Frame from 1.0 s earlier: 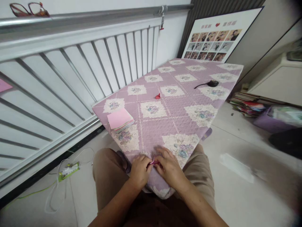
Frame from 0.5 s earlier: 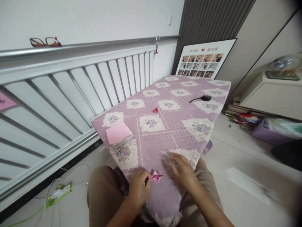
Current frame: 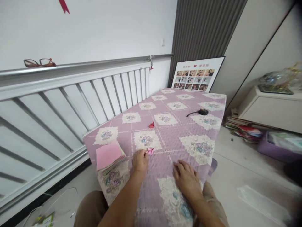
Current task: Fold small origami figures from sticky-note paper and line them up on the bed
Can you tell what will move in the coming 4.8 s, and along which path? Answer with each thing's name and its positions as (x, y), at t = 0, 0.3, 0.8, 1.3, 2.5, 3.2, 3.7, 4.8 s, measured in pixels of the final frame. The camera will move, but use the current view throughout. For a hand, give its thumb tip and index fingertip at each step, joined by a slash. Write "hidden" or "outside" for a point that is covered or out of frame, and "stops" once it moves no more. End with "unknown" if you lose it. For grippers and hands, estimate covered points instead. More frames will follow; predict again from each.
small pink origami figure: (150, 151) (148, 135) (148, 130) (148, 130) (149, 129) (150, 129) (150, 130) (148, 131)
left hand: (146, 154)/(147, 154) (146, 137)/(145, 138) (146, 132)/(145, 133) (146, 133)/(145, 133) (148, 131)/(148, 131) (149, 132)/(148, 132) (149, 132)/(148, 131) (147, 132)/(145, 130)

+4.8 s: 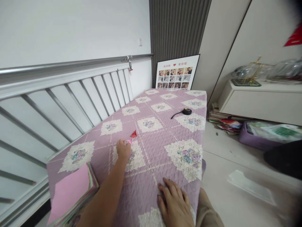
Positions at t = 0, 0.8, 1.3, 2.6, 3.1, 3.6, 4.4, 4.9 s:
pink sticky-note sheet: (70, 190) (70, 190) (67, 186) outside outside outside outside outside
left hand: (127, 143)/(126, 141) (66, 199)/(72, 187) (74, 197)/(75, 198) outside outside outside outside outside
right hand: (162, 196)/(159, 188) (159, 190)/(159, 182) (158, 190)/(159, 181) (155, 209)/(153, 195) outside outside outside outside

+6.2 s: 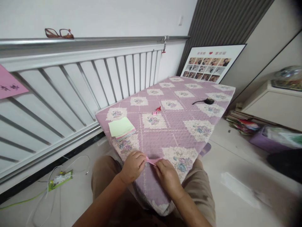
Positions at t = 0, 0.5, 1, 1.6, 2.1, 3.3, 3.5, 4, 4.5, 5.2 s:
pink sticky-note sheet: (152, 161) (157, 165) (155, 170) (156, 165) (155, 164) (156, 168) (155, 168) (155, 166) stops
left hand: (145, 160)/(148, 160) (148, 167)/(153, 162) (150, 174)/(152, 172) (149, 167)/(147, 171) (148, 168)/(146, 170) (148, 166)/(151, 165) (147, 166)/(149, 162) (144, 175)/(146, 176) (143, 169)/(140, 172) (143, 169)/(139, 172)
right hand: (155, 165)/(154, 167) (159, 162)/(158, 164) (164, 176)/(158, 170) (161, 168)/(162, 171) (161, 166)/(164, 160) (162, 176)/(161, 172) (156, 179)/(153, 173) (155, 177)/(155, 176) (154, 171)/(157, 175) (154, 169)/(158, 174)

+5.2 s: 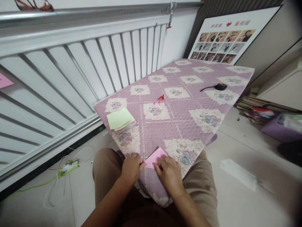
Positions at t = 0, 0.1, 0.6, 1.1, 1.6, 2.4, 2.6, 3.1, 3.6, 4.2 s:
pink sticky-note sheet: (155, 158) (156, 158) (158, 158) (156, 160) (159, 158) (159, 166) (158, 165) (155, 161) stops
left hand: (144, 163)/(140, 165) (144, 163)/(142, 163) (147, 172)/(150, 167) (137, 173)/(142, 166) (154, 171)/(156, 168) (153, 172)/(153, 172) (152, 171)/(153, 171) (152, 171)/(155, 165) (152, 174)/(156, 170) (151, 175)/(155, 169)
right hand: (155, 163)/(160, 168) (155, 163)/(160, 168) (153, 173)/(149, 167) (161, 175)/(156, 169) (167, 163)/(163, 158) (174, 170)/(171, 170) (172, 175)/(163, 168) (163, 163)/(166, 165) (163, 161)/(167, 166) (156, 185)/(153, 167)

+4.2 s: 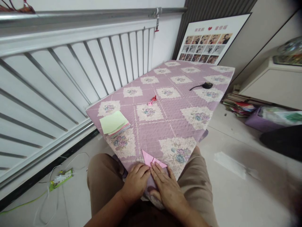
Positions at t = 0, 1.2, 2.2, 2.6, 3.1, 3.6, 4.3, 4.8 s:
pink sticky-note sheet: (152, 161) (152, 163) (156, 169) (155, 169) (158, 168) (155, 157) (149, 157) (149, 157)
left hand: (147, 176)/(151, 170) (144, 174)/(150, 162) (149, 166)/(152, 158) (150, 165)/(152, 161) (154, 165)/(155, 164) (146, 155)/(147, 157) (146, 166)/(148, 164) (146, 174)/(150, 165)
right hand: (154, 186)/(149, 168) (161, 168)/(158, 164) (163, 165)/(161, 161) (163, 167)/(159, 158) (164, 163)/(163, 161) (167, 166)/(163, 166) (159, 166)/(161, 169) (160, 161)/(163, 161)

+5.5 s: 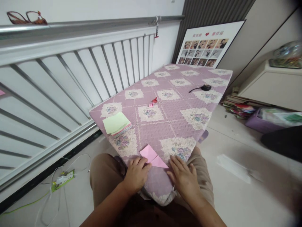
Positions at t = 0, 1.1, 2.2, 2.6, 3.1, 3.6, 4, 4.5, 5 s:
pink sticky-note sheet: (152, 157) (153, 153) (152, 164) (151, 165) stops
left hand: (147, 172)/(152, 164) (145, 152)/(143, 147) (148, 170)/(148, 171) (148, 175)/(150, 173) (145, 177)/(149, 173) (145, 178)/(151, 173) (146, 179)/(151, 173) (144, 178)/(150, 173) (148, 168)/(147, 167)
right hand: (168, 170)/(165, 161) (158, 161)/(157, 163) (162, 173)/(156, 169) (162, 170)/(158, 167) (157, 163)/(161, 165) (157, 159)/(162, 163) (154, 181)/(148, 166) (162, 164)/(162, 153) (154, 165)/(155, 159)

